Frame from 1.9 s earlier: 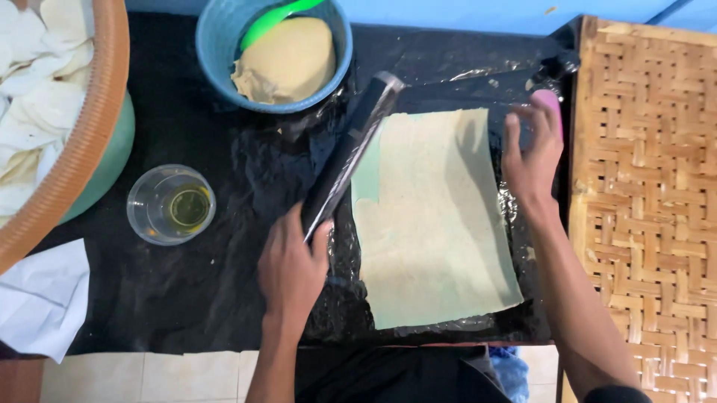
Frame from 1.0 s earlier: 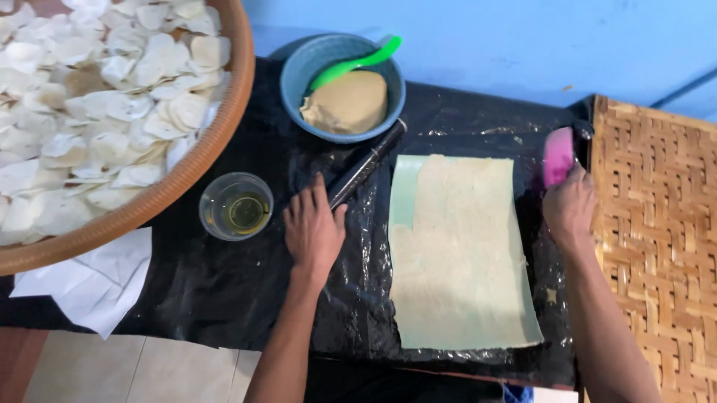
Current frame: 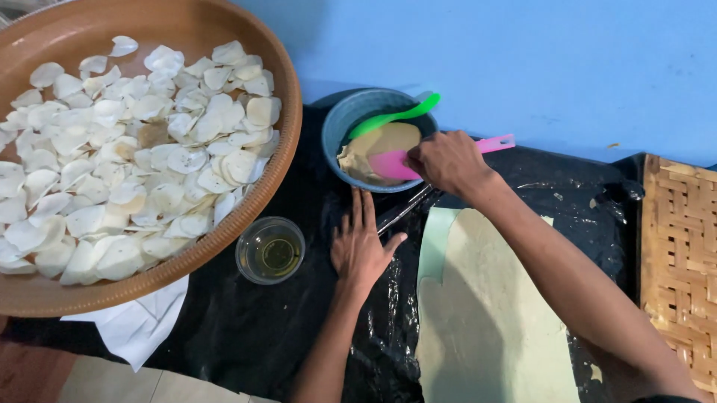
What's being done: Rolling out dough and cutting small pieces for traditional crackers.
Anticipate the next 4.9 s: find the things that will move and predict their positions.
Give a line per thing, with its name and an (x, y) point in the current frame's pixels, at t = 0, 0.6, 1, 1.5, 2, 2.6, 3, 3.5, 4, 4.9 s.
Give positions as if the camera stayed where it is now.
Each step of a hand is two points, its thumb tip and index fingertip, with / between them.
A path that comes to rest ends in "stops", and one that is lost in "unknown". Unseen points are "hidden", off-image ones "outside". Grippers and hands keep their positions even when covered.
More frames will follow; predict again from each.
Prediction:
pink spatula: (431, 158) (423, 170) (424, 173) (417, 175) (418, 172) (428, 160) (478, 242) (475, 296) (482, 286) (558, 252)
small lump of dough: hidden hidden hidden hidden hidden (376, 140) (428, 217) (429, 267) (421, 258) (425, 256)
left hand: (404, 237)/(360, 185) (410, 243)/(362, 187) (410, 243)/(360, 187) (408, 243)/(360, 187) (407, 243)/(360, 185) (409, 241)/(360, 186) (392, 239)/(363, 196) (388, 244)/(364, 210) stops
right hand: (407, 161)/(423, 166) (400, 171)/(412, 170) (401, 168)/(413, 172) (389, 169)/(400, 169) (397, 166)/(409, 171) (416, 148)/(422, 169) (475, 248)/(477, 251) (479, 313)/(471, 296) (495, 303)/(479, 278) (419, 264)/(419, 242)

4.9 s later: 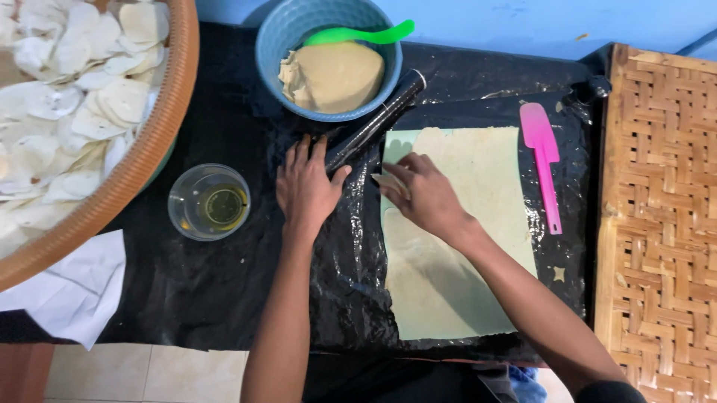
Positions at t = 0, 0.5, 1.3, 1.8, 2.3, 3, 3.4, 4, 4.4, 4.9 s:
black rolling pin: (364, 130) (364, 131) (363, 132) (363, 135) (343, 181) (398, 227) (395, 219) (395, 190) (402, 226) (402, 232)
green mat with rolled dough sheet: (458, 232) (458, 232) (458, 232) (458, 232) (459, 247) (450, 240) stops
small lump of dough: (387, 181) (385, 192) (391, 205) (390, 194) stops
left hand: (348, 171)/(321, 138) (347, 171)/(321, 138) (346, 172)/(320, 139) (343, 174)/(321, 149) (324, 233)/(297, 210) (376, 250)/(369, 216) (385, 223)/(356, 189) (369, 213)/(357, 181) (375, 251)/(369, 217) (381, 253)/(366, 217)
right hand: (384, 188)/(382, 164) (399, 184)/(397, 177) (406, 216)/(404, 208) (413, 182)/(402, 167) (423, 179)/(408, 153) (420, 231)/(419, 199) (414, 209)/(413, 173) (416, 150)/(429, 120) (419, 215)/(430, 180) (421, 231)/(435, 188)

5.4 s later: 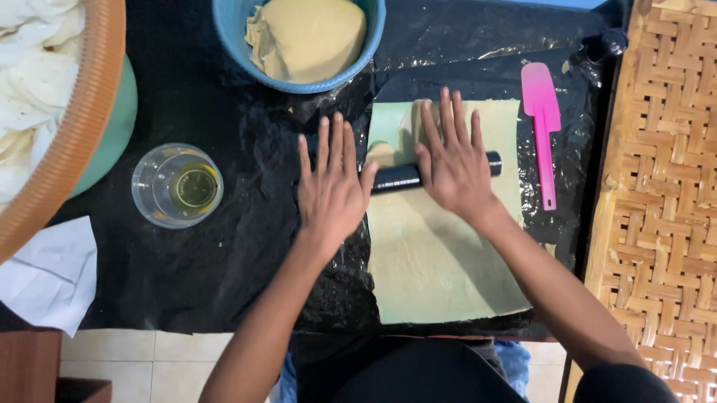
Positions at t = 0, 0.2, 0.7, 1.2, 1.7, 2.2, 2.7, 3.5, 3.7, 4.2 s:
black rolling pin: (399, 177) (401, 203) (399, 176) (402, 205) (402, 230) (398, 238) (405, 212) (404, 171) (403, 166) (417, 204)
green mat with rolled dough sheet: (447, 210) (447, 210) (447, 210) (447, 210) (447, 210) (455, 234) stops
left hand: (375, 163)/(344, 123) (382, 220)/(357, 176) (376, 156)/(342, 120) (385, 230)/(358, 185) (373, 264)/(366, 231) (380, 256)/(376, 228) (378, 231)/(364, 199) (369, 129)/(337, 101) (369, 195)/(359, 159) (380, 223)/(372, 197)
right hand: (419, 147)/(428, 102) (427, 200)/(437, 154) (415, 141)/(424, 97) (426, 213)/(444, 167) (437, 234)/(441, 206) (388, 129)/(385, 113) (434, 238)/(433, 196) (408, 127)/(417, 83) (413, 102)/(424, 67) (422, 210)/(430, 177)

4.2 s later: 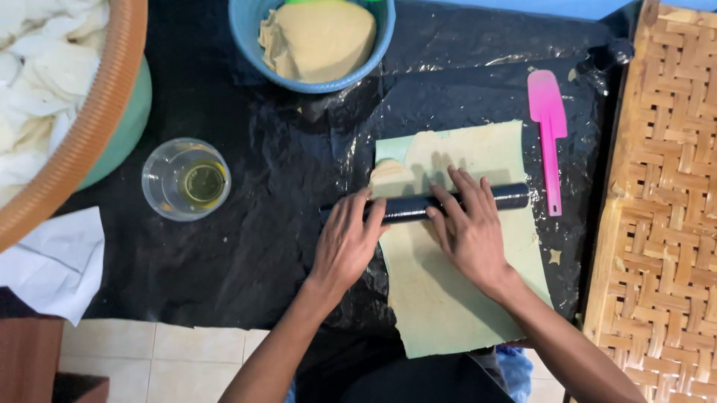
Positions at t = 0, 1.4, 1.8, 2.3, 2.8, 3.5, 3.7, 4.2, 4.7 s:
black rolling pin: (423, 207) (419, 137) (428, 178) (423, 140) (424, 166) (421, 113) (417, 109) (382, 75) (382, 71)
thin dough scrap: hidden hidden hidden hidden hidden hidden (376, 139) (379, 124) (376, 110)
left hand: (387, 225)/(379, 199) (383, 160)/(371, 125) (392, 205)/(386, 173) (391, 128)/(368, 91) (390, 204)/(375, 162) (370, 142)/(359, 104) (366, 129)/(350, 97) (345, 114)/(322, 104) (347, 113)/(325, 105)
right hand: (429, 213)/(437, 181) (424, 60)/(430, 40) (429, 188)/(438, 157) (425, 115)/(429, 80) (425, 163)/(435, 123) (427, 44)/(436, 20) (452, 40)/(451, 26) (389, 119)/(393, 103) (379, 107)/(380, 95)

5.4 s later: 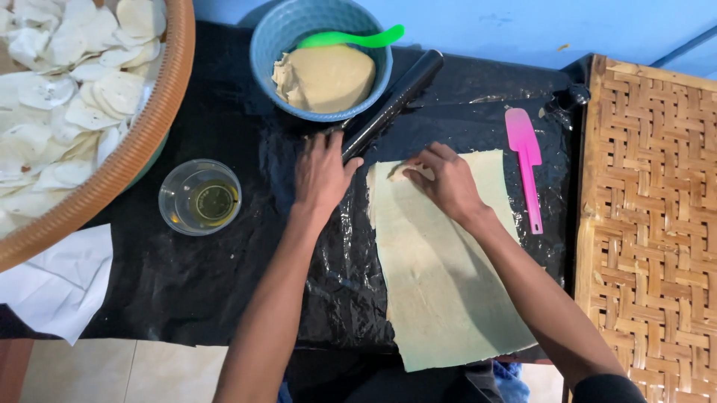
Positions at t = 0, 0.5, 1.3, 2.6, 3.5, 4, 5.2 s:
black rolling pin: (383, 114) (425, 186) (413, 164) (424, 182) (415, 137) (439, 182) (410, 178)
left hand: (360, 160)/(336, 133) (377, 215)/(373, 187) (387, 162)/(360, 133) (392, 208)/(379, 171) (375, 163)/(368, 130) (392, 215)/(388, 181) (412, 176)/(386, 143)
right hand: (408, 174)/(408, 164) (444, 200)/(449, 174) (418, 148)/(421, 125) (425, 188)/(436, 151) (412, 76)/(420, 56) (471, 158)/(472, 138) (429, 154)/(432, 123)

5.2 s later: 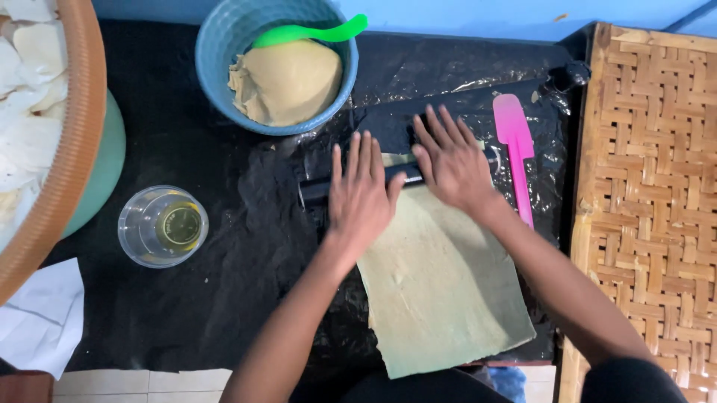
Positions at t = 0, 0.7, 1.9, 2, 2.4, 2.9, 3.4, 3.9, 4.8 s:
black rolling pin: (400, 176) (404, 162) (398, 129) (396, 124) (369, 117) (366, 118) (338, 135) stops
thin dough scrap: hidden hidden (382, 152) (382, 152) (382, 152) (336, 157) (289, 188) (290, 188) (283, 189)
left hand: (402, 174)/(372, 139) (405, 151)/(375, 118) (353, 156)/(349, 121) (352, 147)/(342, 115) (315, 131)/(305, 136) (309, 131)/(304, 140) (280, 156)/(275, 170) (277, 166)/(274, 181) (277, 164)/(275, 182)
right hand: (419, 149)/(422, 113) (414, 154)/(422, 117) (411, 70)/(417, 37) (419, 56)/(428, 26) (444, 117)/(447, 114) (369, 148)/(375, 144) (362, 172)/(360, 167) (366, 161)/(366, 148) (357, 190)/(373, 171)

